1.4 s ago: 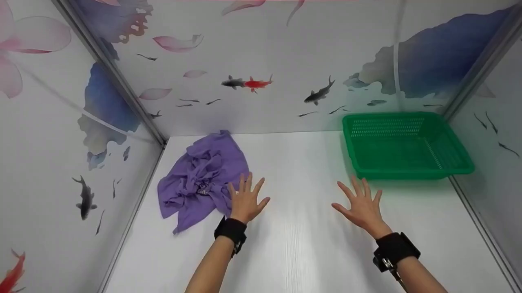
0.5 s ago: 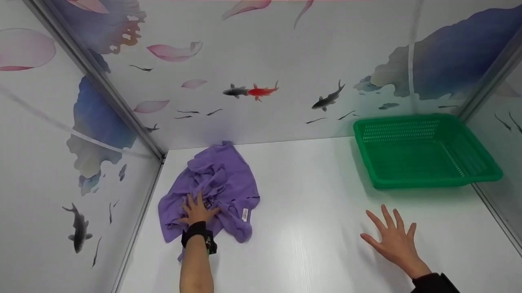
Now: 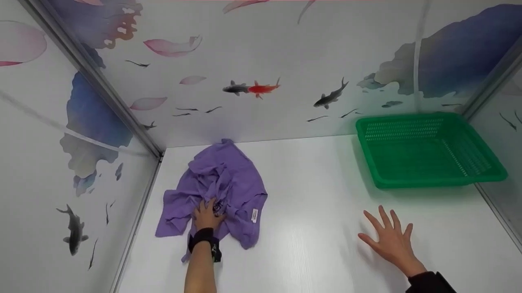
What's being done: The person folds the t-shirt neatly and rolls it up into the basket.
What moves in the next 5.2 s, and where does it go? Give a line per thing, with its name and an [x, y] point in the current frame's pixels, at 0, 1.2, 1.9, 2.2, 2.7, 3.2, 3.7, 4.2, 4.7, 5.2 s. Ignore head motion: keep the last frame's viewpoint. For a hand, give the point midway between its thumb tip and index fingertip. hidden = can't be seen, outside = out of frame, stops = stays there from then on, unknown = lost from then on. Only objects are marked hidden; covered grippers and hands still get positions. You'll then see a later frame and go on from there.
purple t-shirt: [217, 195] [303, 214] [310, 217] [311, 215] [310, 217] [302, 216] [293, 216] [288, 214] [285, 207] [286, 205]
left hand: [226, 207] [314, 232] [272, 192] [274, 187] [276, 190] [241, 194] [224, 200] [211, 186] unknown
right hand: [365, 225] [354, 222] [350, 193] [347, 185] [339, 187] [355, 184] [360, 183] [353, 177] [353, 159] [340, 186]

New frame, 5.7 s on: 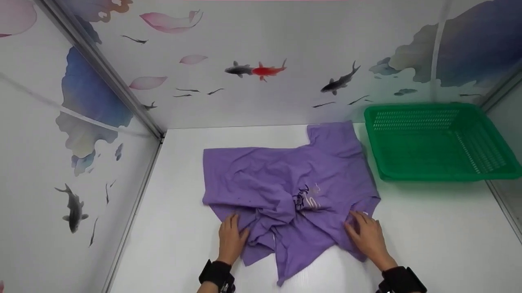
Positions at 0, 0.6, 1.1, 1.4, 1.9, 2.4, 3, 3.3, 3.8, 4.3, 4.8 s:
left hand: [246, 219] [216, 233] [232, 207] [248, 192] [247, 183] [241, 175] [249, 180] [242, 182] [228, 228] [230, 239] [223, 249]
right hand: [351, 217] [364, 225] [349, 202] [343, 189] [337, 178] [334, 164] [333, 159] [338, 168] [371, 222] [364, 232] [391, 240]

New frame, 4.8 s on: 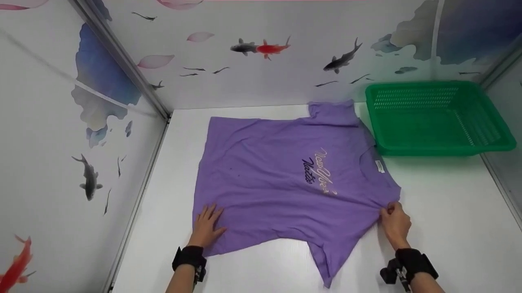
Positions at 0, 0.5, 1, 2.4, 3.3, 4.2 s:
left hand: [229, 218] [216, 223] [213, 224] [213, 225] [202, 240] [197, 205]
right hand: [388, 209] [380, 209] [334, 197] unknown

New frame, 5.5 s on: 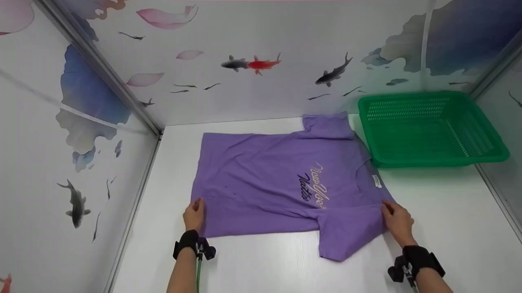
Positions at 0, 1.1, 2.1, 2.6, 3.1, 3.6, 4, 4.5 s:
left hand: [206, 200] [326, 248] [323, 214] [318, 183] [324, 181] [321, 189] [319, 187] [265, 184]
right hand: [387, 203] [384, 231] [375, 196] [371, 181] [360, 177] [360, 183] [360, 166] [382, 182]

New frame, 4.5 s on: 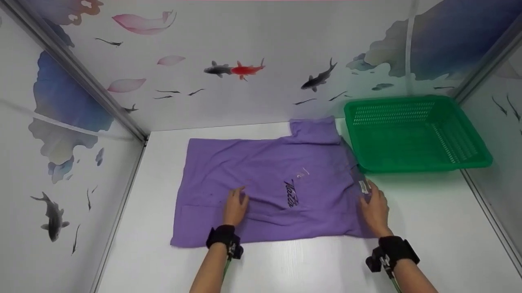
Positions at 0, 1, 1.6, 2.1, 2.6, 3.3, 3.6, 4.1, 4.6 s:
purple t-shirt: [274, 190] [276, 191] [278, 198] [280, 206] [279, 214] stops
left hand: [251, 192] [183, 235] [184, 243] [184, 253] [179, 262] [183, 210] [189, 188] [200, 165] [203, 158]
right hand: [367, 189] [380, 224] [381, 235] [387, 248] [391, 259] [363, 202] [347, 177] [343, 155] [344, 148]

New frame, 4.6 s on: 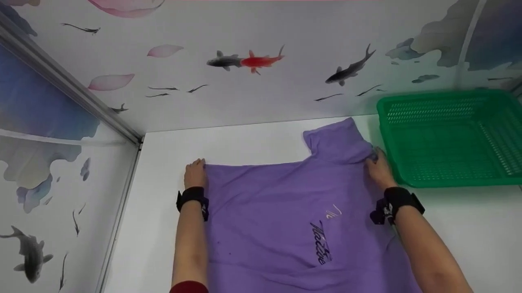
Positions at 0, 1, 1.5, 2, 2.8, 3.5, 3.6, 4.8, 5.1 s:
purple t-shirt: [297, 233] [298, 242] [296, 249] [298, 248] [297, 249] [299, 247] [299, 248] [297, 253] [297, 254]
left hand: [208, 166] [198, 197] [194, 219] [196, 230] [296, 190] [325, 185] [327, 184] [339, 245] [330, 262]
right hand: [376, 154] [384, 183] [397, 206] [396, 223] [380, 187] [373, 172] [372, 174] unknown

